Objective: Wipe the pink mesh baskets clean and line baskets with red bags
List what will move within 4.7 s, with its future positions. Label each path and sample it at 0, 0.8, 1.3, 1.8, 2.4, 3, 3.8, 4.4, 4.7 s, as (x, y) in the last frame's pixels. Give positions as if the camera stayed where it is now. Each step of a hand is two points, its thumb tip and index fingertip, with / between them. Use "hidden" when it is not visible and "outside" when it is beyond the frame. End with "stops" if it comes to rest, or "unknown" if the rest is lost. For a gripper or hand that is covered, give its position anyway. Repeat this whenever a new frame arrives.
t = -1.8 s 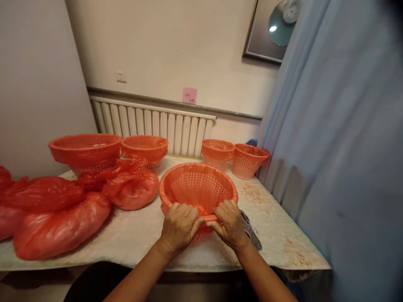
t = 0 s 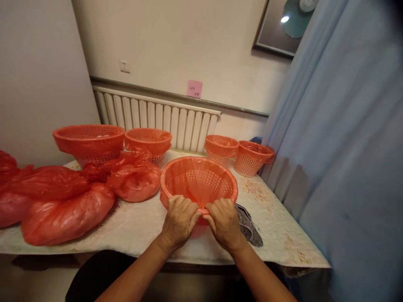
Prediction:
left hand: (199, 211)/(196, 215) (198, 211)/(199, 212) (188, 202)/(188, 207) (198, 208)/(197, 210) (194, 209)/(194, 204) (195, 215)/(197, 201) (200, 212)/(201, 208) (189, 204)/(190, 211) (187, 204)/(190, 211)
right hand: (204, 214)/(207, 213) (197, 211)/(201, 215) (225, 207)/(221, 200) (201, 211)/(205, 209) (215, 205)/(215, 202) (209, 217)/(208, 200) (204, 206)/(205, 212) (231, 209)/(240, 193) (225, 212)/(227, 208)

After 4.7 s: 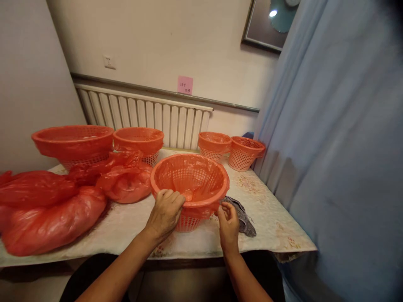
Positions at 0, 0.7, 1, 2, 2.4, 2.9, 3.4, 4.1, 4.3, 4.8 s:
left hand: (181, 202)/(183, 208) (178, 203)/(180, 209) (178, 203)/(180, 209) (192, 206)/(192, 206) (183, 201)/(181, 206) (191, 205)/(190, 205) (181, 201)/(177, 204) (184, 200)/(186, 204) (182, 200)/(184, 203) (192, 204)/(186, 207)
right hand: (219, 206)/(220, 203) (211, 215)/(213, 208) (214, 218)/(216, 220) (194, 202)/(197, 207) (216, 194)/(215, 195) (201, 201)/(201, 205) (217, 193)/(215, 191) (209, 200)/(209, 199) (218, 195)/(218, 196) (197, 203)/(200, 206)

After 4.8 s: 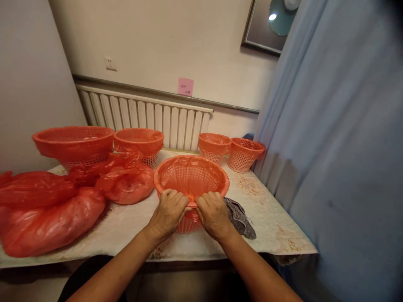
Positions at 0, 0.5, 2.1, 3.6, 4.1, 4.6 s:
pink mesh basket: (191, 193) (192, 191) (225, 160) (269, 157) (268, 157) (262, 155)
red plastic liner bag: (191, 179) (192, 179) (223, 153) (273, 148) (272, 149) (266, 148)
left hand: (191, 206)/(185, 209) (182, 203)/(179, 203) (160, 213)/(156, 208) unknown
right hand: (196, 205)/(199, 208) (215, 197)/(214, 196) (229, 190)/(226, 191) (276, 175)/(275, 175) (276, 175)/(276, 175) (274, 179)/(278, 173)

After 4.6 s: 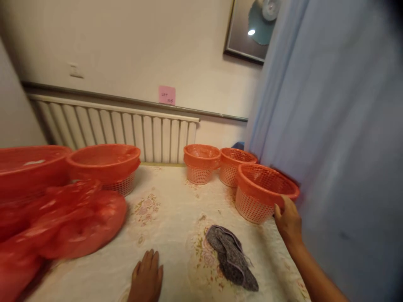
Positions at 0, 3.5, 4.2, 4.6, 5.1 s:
pink mesh basket: (30, 178) outside (171, 255) stops
red plastic bag with white contents: (28, 167) outside (172, 245) stops

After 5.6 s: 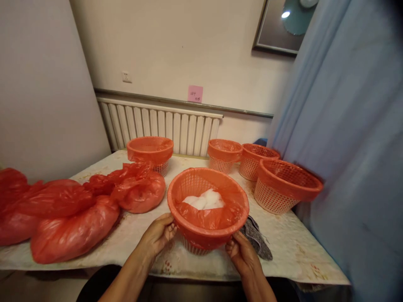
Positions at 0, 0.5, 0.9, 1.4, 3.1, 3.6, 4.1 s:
left hand: (178, 219)/(175, 214) (174, 216)/(172, 216) (175, 217)/(169, 219) (175, 202)/(170, 201) (172, 177)/(174, 177) (173, 168)/(173, 167) (177, 167)/(180, 168)
right hand: (231, 230)/(233, 229) (239, 228)/(241, 224) (242, 229)/(244, 219) (255, 212)/(259, 210) (238, 191)/(239, 193) (245, 164)/(243, 162) (239, 157)/(238, 156)

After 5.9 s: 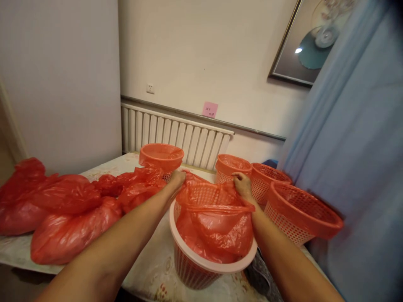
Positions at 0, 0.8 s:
left hand: (190, 167)/(191, 167) (191, 192)/(190, 194)
right hand: (235, 179)/(231, 175) (254, 242)/(244, 208)

